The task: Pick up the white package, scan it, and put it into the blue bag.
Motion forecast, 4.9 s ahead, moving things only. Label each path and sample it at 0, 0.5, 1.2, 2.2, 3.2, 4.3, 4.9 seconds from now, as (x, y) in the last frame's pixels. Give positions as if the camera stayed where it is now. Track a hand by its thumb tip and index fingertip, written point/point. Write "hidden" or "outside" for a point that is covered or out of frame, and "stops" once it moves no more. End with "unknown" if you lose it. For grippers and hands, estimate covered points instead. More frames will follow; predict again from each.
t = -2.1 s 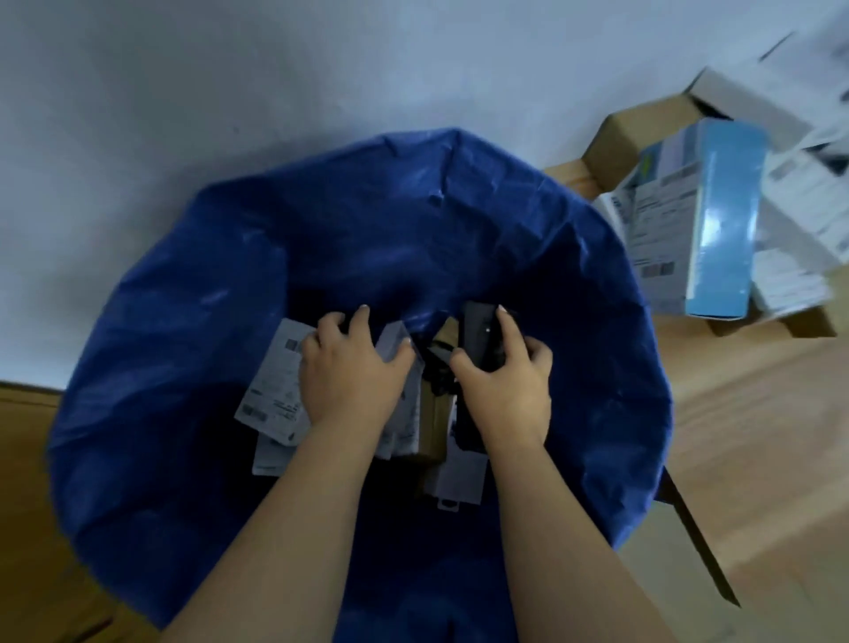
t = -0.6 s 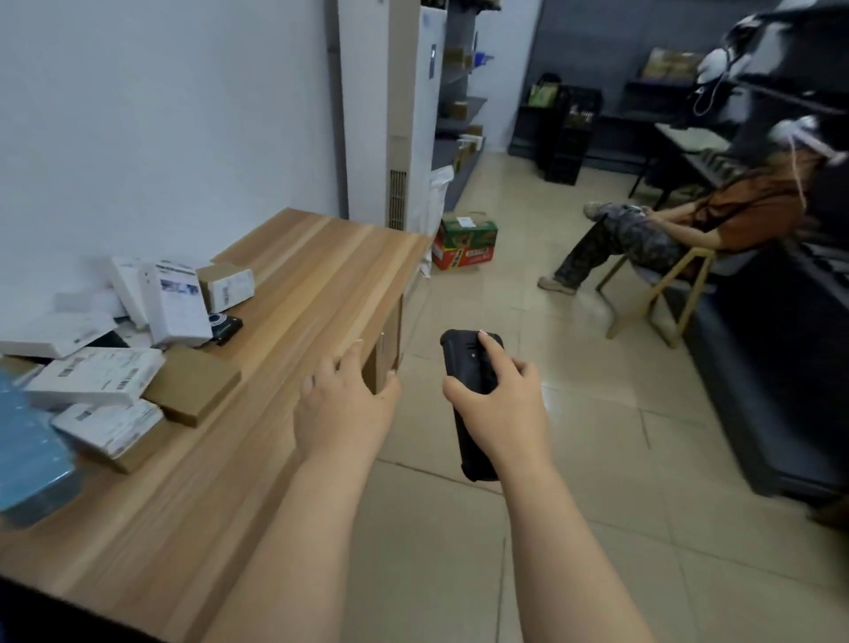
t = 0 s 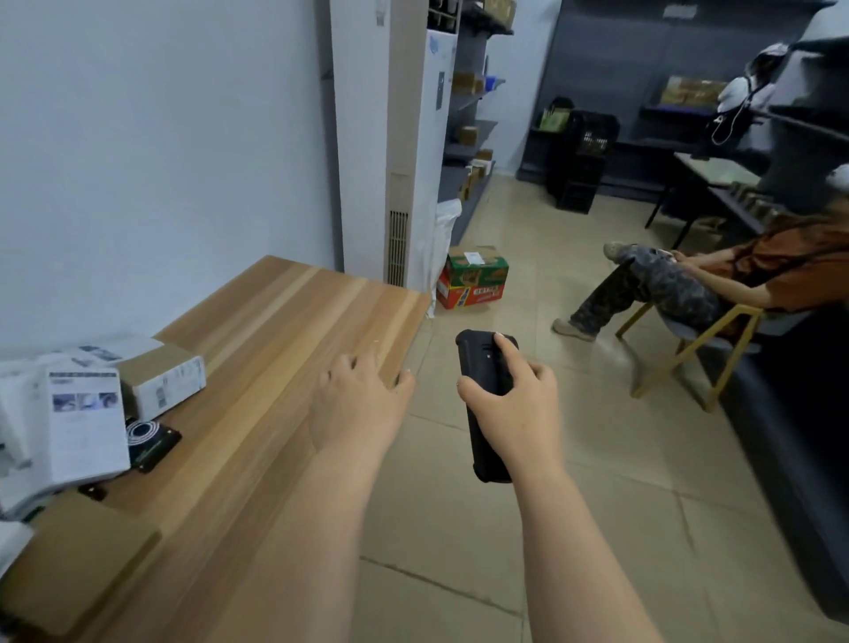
black handheld scanner: (488, 404) (375, 296) (235, 294) (227, 330) (270, 303) (243, 290) (257, 317)
small cardboard box with white label: (159, 379) (159, 379) (159, 379) (170, 372) (234, 364) (189, 381) (228, 388)
left hand: (404, 361)/(369, 332) (310, 284)/(278, 277) (182, 308)/(132, 316) (171, 383)/(150, 361) (250, 352)/(219, 354) (233, 368)/(162, 374) (274, 364)/(198, 380)
right hand: (467, 375)/(500, 327) (355, 280)/(369, 248) (209, 286)/(196, 257) (203, 332)/(194, 312) (248, 300)/(238, 285) (223, 286)/(201, 268) (236, 318)/(213, 302)

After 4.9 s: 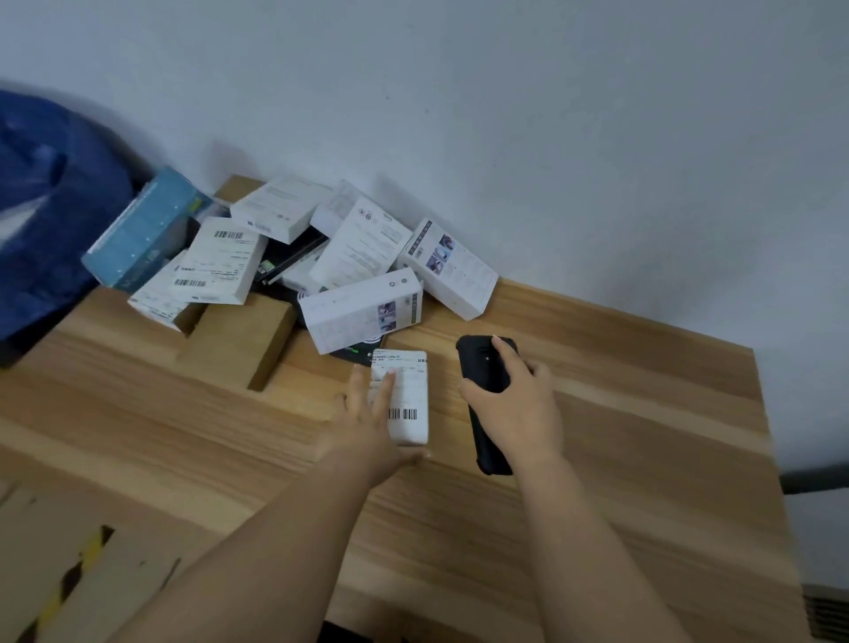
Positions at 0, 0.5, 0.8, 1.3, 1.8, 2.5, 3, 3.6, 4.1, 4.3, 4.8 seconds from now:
black handheld scanner: (490, 403) (489, 412) (481, 414) (472, 401) (457, 330) (462, 298) (472, 277) (377, 183) hidden hidden hidden
small cardboard box with white label: (399, 396) (401, 406) (403, 410) (422, 391) (367, 255) (319, 186) (298, 196) (23, 104) hidden hidden hidden
left hand: (433, 451)/(386, 362) (361, 396)/(444, 354) (370, 388)/(441, 373) (414, 420)/(419, 344) (374, 296)/(354, 206) (283, 246)/(259, 135) (264, 250)/(241, 130) (118, 171)/outside unknown
right hand: (467, 376)/(498, 330) (470, 383)/(507, 344) (464, 384)/(506, 348) (454, 374)/(493, 334) (429, 308)/(456, 246) (421, 294)/(404, 201) (435, 300)/(398, 192) (301, 199)/(249, 42) unknown

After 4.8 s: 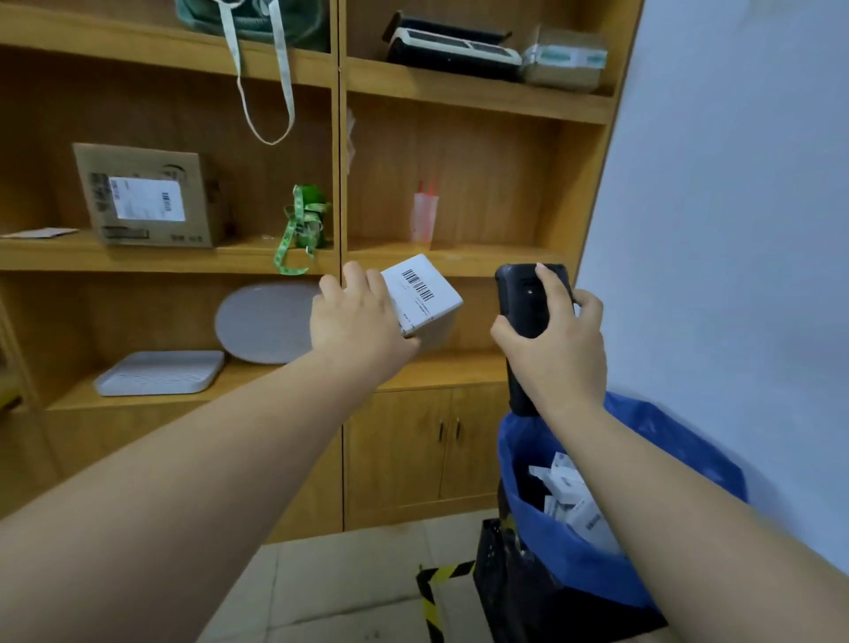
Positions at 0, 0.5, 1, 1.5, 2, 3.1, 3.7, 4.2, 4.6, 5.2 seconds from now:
black handheld scanner: (532, 335) (536, 314) (584, 342) (656, 433) (611, 503) (631, 468) (624, 620) outside hidden hidden
small cardboard box with white label: (414, 301) (466, 283) (534, 308) (612, 396) (605, 473) hidden hidden hidden hidden hidden
left hand: (425, 332)/(368, 277) (475, 300)/(438, 271) (536, 319)/(520, 292) (610, 406)/(605, 379) (598, 483)/(604, 459) (646, 453)/(682, 449) (681, 581)/(742, 584) outside unknown
right hand: (503, 314)/(545, 265) (518, 301)/(548, 276) (569, 335)/(603, 322) (644, 420)/(688, 422) (613, 490)/(650, 514) (636, 455)/(678, 477) (646, 595)/outside outside unknown

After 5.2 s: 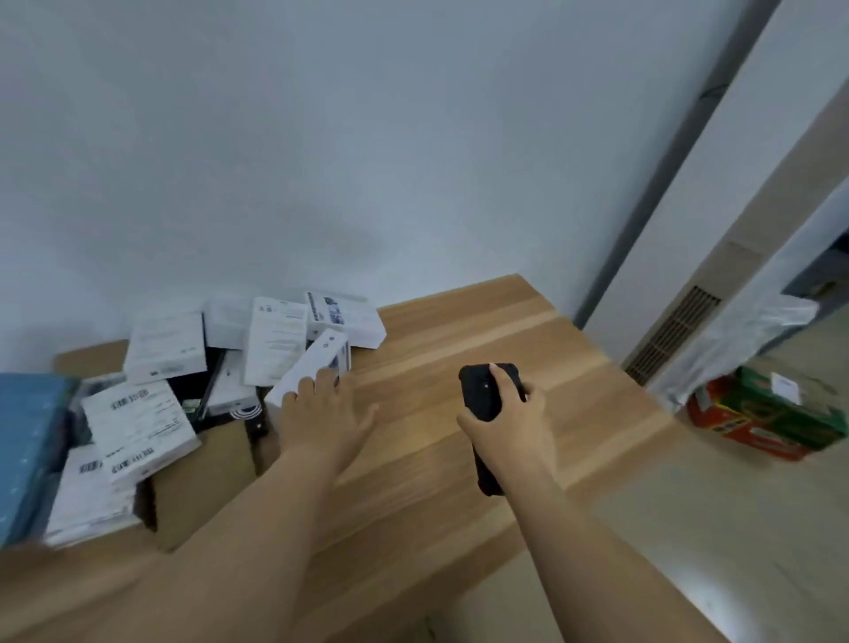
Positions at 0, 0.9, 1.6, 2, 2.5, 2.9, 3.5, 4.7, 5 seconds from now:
black handheld scanner: (491, 426) (416, 386) (471, 370) (504, 386) (517, 380) (513, 388) (497, 373) (455, 317) (348, 391)
white product box with hang tab: (313, 367) (313, 374) (371, 396) (405, 428) (425, 420) (453, 440) (404, 402) (293, 369) (154, 527)
left hand: (374, 394)/(346, 368) (320, 400)/(288, 366) (373, 426)/(354, 397) (430, 458)/(384, 434) (460, 428)/(413, 415) (481, 451)/(411, 419) (436, 440)/(389, 381) (359, 402)/(273, 352) (276, 500)/(132, 545)
right hand: (465, 408)/(496, 361) (393, 377)/(404, 341) (451, 367)/(446, 333) (484, 386)/(474, 350) (499, 378)/(492, 344) (491, 386)/(487, 353) (482, 373)/(463, 342) (449, 330)/(402, 291) (323, 397)/(276, 332)

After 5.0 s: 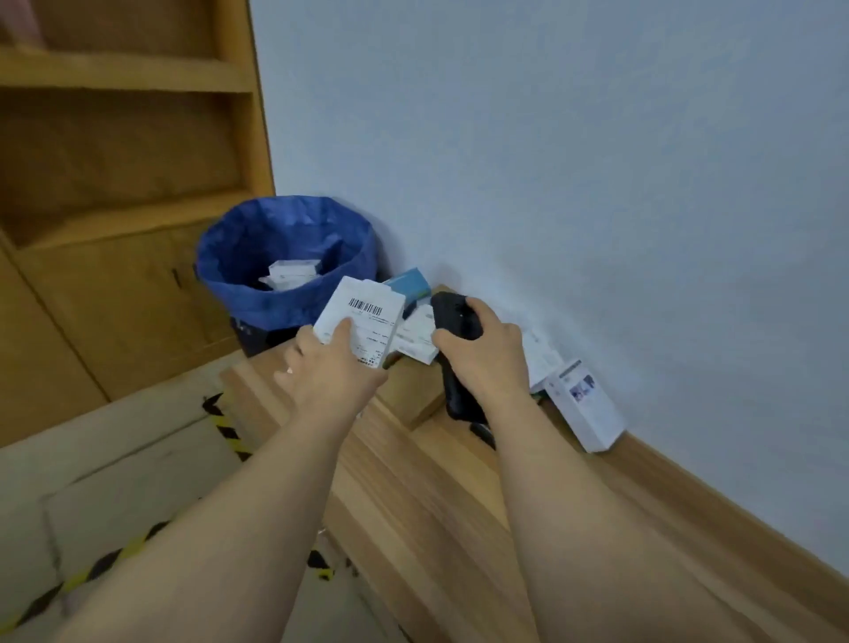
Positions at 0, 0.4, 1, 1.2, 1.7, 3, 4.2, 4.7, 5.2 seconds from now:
black handheld scanner: (459, 355) (207, 302) (120, 225) (132, 212) (197, 200) (291, 273) (268, 232) (151, 309) (14, 485)
white product box with hang tab: (356, 326) (96, 291) (35, 191) (63, 186) (165, 175) (293, 263) (285, 270) (285, 270) hidden
left hand: (385, 367)/(343, 315) (128, 338)/(62, 285) (69, 231)/(5, 187) (90, 223)/(34, 182) (167, 200)/(147, 166) (282, 270)/(288, 253) (285, 228)/(308, 210) (210, 288)/(256, 263) (147, 407)/(214, 369)
right hand: (437, 332)/(462, 292) (178, 277)/(227, 241) (95, 208)/(134, 186) (109, 198)/(142, 179) (184, 186)/(217, 179) (291, 263)/(316, 268) (275, 219)/(297, 222) (172, 288)/(167, 302) (51, 453)/(4, 521)

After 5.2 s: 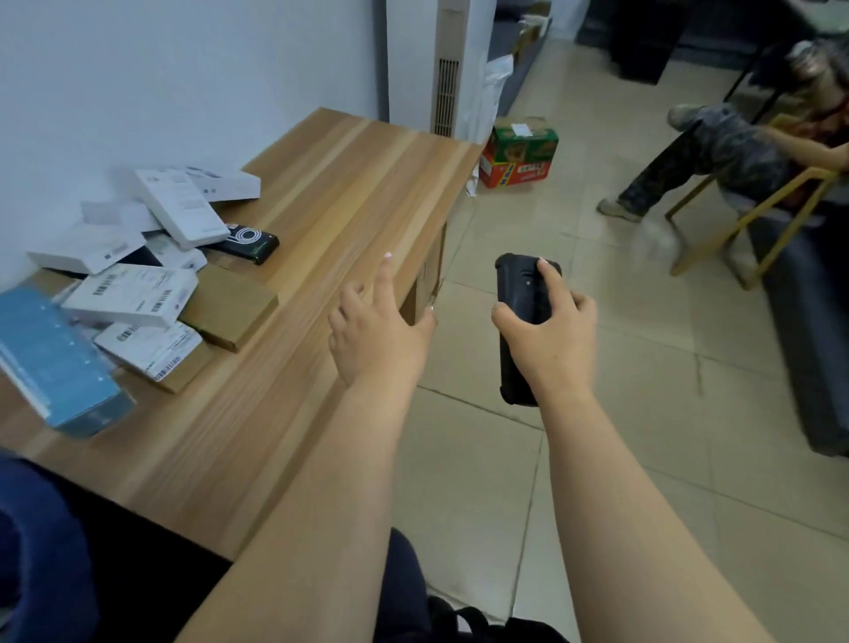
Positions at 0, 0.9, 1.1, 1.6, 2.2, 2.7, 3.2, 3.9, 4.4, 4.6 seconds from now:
black handheld scanner: (527, 327) (482, 119) (451, 97) (317, 117) (258, 163) (249, 173) (293, 156) (375, 174) (376, 172) (370, 171)
flat white box with printed text: (180, 204) (180, 204) (180, 204) (180, 204) (178, 201) (179, 215) (231, 205) (338, 238) (324, 229) (322, 245)
left hand: (428, 301)/(378, 246) (422, 111)/(386, 82) (392, 102)/(352, 80) (264, 135)/(208, 125) (227, 197)/(165, 188) (222, 217)/(157, 195) (280, 204)/(213, 179) (378, 224)/(335, 225) (350, 223)/(328, 213) (337, 224)/(309, 239)
right hand: (502, 302)/(544, 256) (465, 105)/(481, 76) (436, 85)/(444, 57) (297, 108)/(291, 82) (237, 161)/(230, 141) (228, 172)/(222, 154) (274, 152)/(265, 135) (361, 174)/(347, 160) (361, 169)/(347, 154) (353, 169)/(339, 151)

